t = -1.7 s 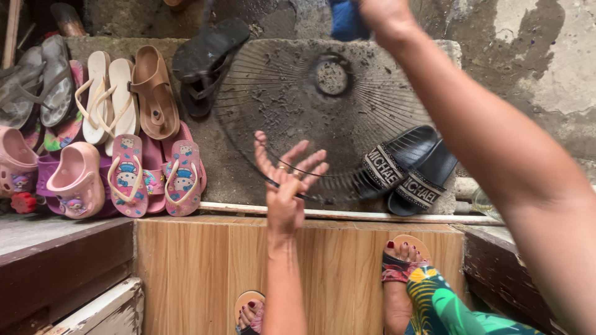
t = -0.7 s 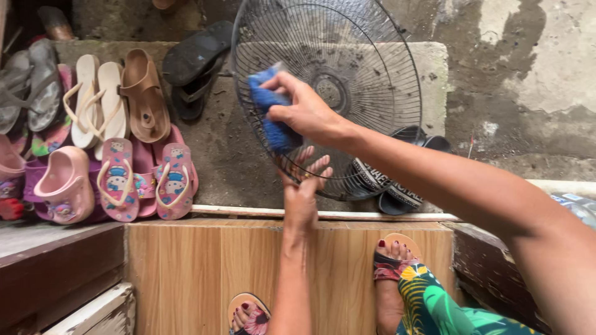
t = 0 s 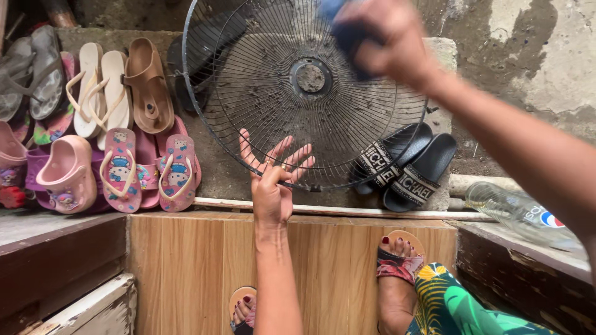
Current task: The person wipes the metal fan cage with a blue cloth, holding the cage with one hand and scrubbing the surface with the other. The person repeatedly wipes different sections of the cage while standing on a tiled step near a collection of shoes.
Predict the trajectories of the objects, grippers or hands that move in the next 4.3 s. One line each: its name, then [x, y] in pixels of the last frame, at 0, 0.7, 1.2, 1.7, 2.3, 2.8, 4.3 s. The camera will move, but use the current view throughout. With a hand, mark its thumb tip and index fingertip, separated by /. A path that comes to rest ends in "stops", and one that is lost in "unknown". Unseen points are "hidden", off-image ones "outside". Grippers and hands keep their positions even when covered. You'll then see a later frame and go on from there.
round black wire fan cage: [307, 76] [304, 75] [334, 82] [334, 75] [268, 53] [249, 53] [381, 82]
blue cloth: [350, 33] [284, 125] [265, 99] [245, 71] [362, 75] [342, 96] hidden
left hand: [287, 173]/[244, 132] [270, 164]/[232, 115] [282, 178]/[252, 119] [285, 152]/[280, 118] [229, 132]/[214, 108] [198, 143]/[202, 119] [306, 168]/[261, 132]
right hand: [364, 56]/[350, 41] [340, 145]/[311, 137] unknown

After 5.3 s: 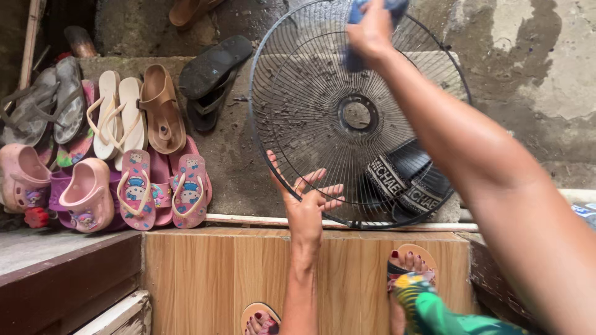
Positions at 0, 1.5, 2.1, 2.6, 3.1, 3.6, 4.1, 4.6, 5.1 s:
round black wire fan cage: [359, 112] [311, 107] [351, 118] [349, 117] [346, 115] [296, 82] [352, 71] [354, 49] [288, 74]
blue cloth: [368, 26] [387, 141] [304, 85] [309, 67] [305, 77] [489, 31] [453, 45] [448, 6] hidden
left hand: [316, 196]/[267, 157] [282, 189]/[231, 155] [305, 191]/[264, 148] [296, 193]/[252, 151] [291, 191]/[248, 151] [267, 181]/[234, 155] [307, 166]/[267, 138] [398, 144]/[332, 70] [253, 145]/[251, 106]
right hand: [353, 32]/[361, 12] [378, 141]/[377, 137] [316, 72]/[308, 58] [332, 77]/[319, 74] [327, 93]/[311, 92] [427, 59]/[408, 41] [448, 84]/[431, 72] [425, 26]/[416, 17] unknown

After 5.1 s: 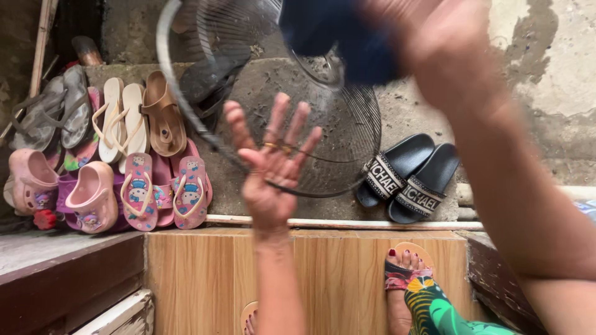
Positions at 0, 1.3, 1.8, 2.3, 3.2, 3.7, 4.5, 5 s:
round black wire fan cage: [275, 84] [322, 142] [303, 109] [291, 118] [304, 124] [312, 122] [332, 129] [321, 122]
blue cloth: hidden [373, 102] [259, 129] [286, 99] [265, 126] [266, 129] [263, 132] [270, 92]
left hand: [243, 154]/[240, 116] [215, 152]/[248, 122] [262, 167]/[275, 140] [260, 174]/[263, 136] [255, 173]/[267, 146] [297, 187]/[305, 152] [299, 190]/[280, 148] [299, 196]/[267, 143]

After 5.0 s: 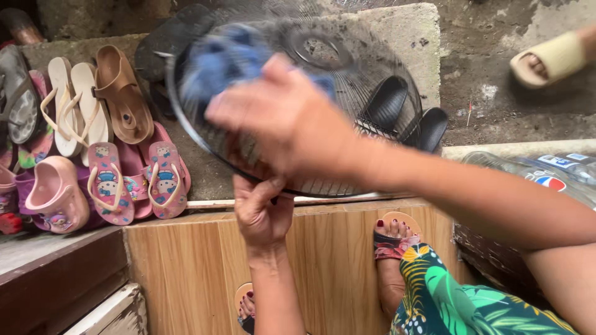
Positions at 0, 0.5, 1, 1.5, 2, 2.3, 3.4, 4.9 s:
round black wire fan cage: [296, 98] [273, 91] [301, 108] [285, 93] [287, 92] [306, 110] [297, 95] [296, 103]
blue cloth: [233, 67] [259, 63] [334, 41] [236, 101] [237, 101] [329, 44] [268, 62] [284, 43]
left hand: [279, 181]/[239, 126] [296, 169]/[248, 125] [229, 156]/[240, 117] [300, 163]/[279, 128] [322, 171]/[289, 129] [210, 157]/[249, 109] [355, 174]/[329, 128] [301, 190]/[265, 140]
right hand: [267, 114]/[223, 99] [297, 97]/[267, 95] [352, 25]/[337, 8] [277, 123]/[246, 114] [298, 115]/[266, 111] [356, 53]/[331, 41] [309, 84]/[282, 84] [308, 65]/[284, 59]

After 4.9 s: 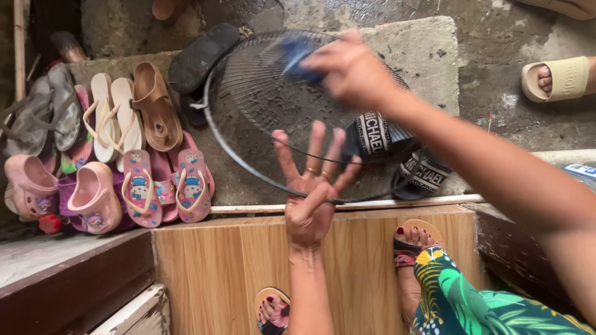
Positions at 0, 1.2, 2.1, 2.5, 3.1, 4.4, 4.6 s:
round black wire fan cage: [312, 114] [273, 86] [241, 93] [254, 105] [211, 75] [309, 129] [312, 130]
blue cloth: [301, 59] [225, 75] [336, 54] [335, 18] [279, 53] [347, 28] [307, 74]
left hand: [316, 196]/[282, 148] [292, 171]/[260, 130] [235, 195]/[198, 160] [247, 200]/[208, 165] [238, 193]/[192, 157] [260, 196]/[242, 160] [264, 193]/[249, 156]
right hand: [323, 78]/[301, 74] [271, 113]/[245, 100] [350, 64]/[338, 58] [336, 9]/[326, 5] [300, 74]/[278, 49] [353, 38]/[347, 26] [319, 89]/[305, 77]

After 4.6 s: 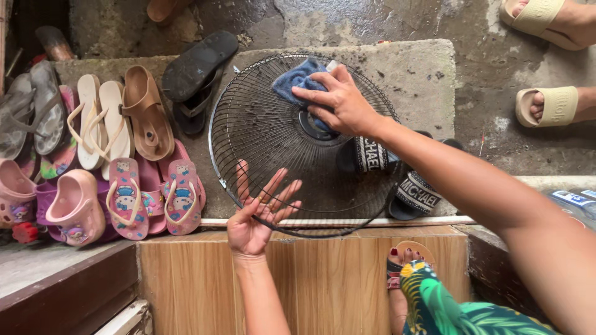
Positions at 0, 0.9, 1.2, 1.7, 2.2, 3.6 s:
round black wire fan cage: [307, 140] [302, 122] [302, 135] [310, 129] [302, 108] [265, 94]
blue cloth: [304, 84] [325, 51] [341, 24] [324, 43] [273, 59] [295, 34]
left hand: [257, 201]/[243, 164] [255, 218]/[227, 166] [247, 229]/[226, 173] [260, 217]/[244, 160] [257, 207]/[227, 152] [268, 176]/[223, 130]
right hand: [316, 99]/[302, 87] [324, 70]/[310, 51] outside [252, 61]/[243, 46] [294, 18]/[293, 11] [308, 12]/outside

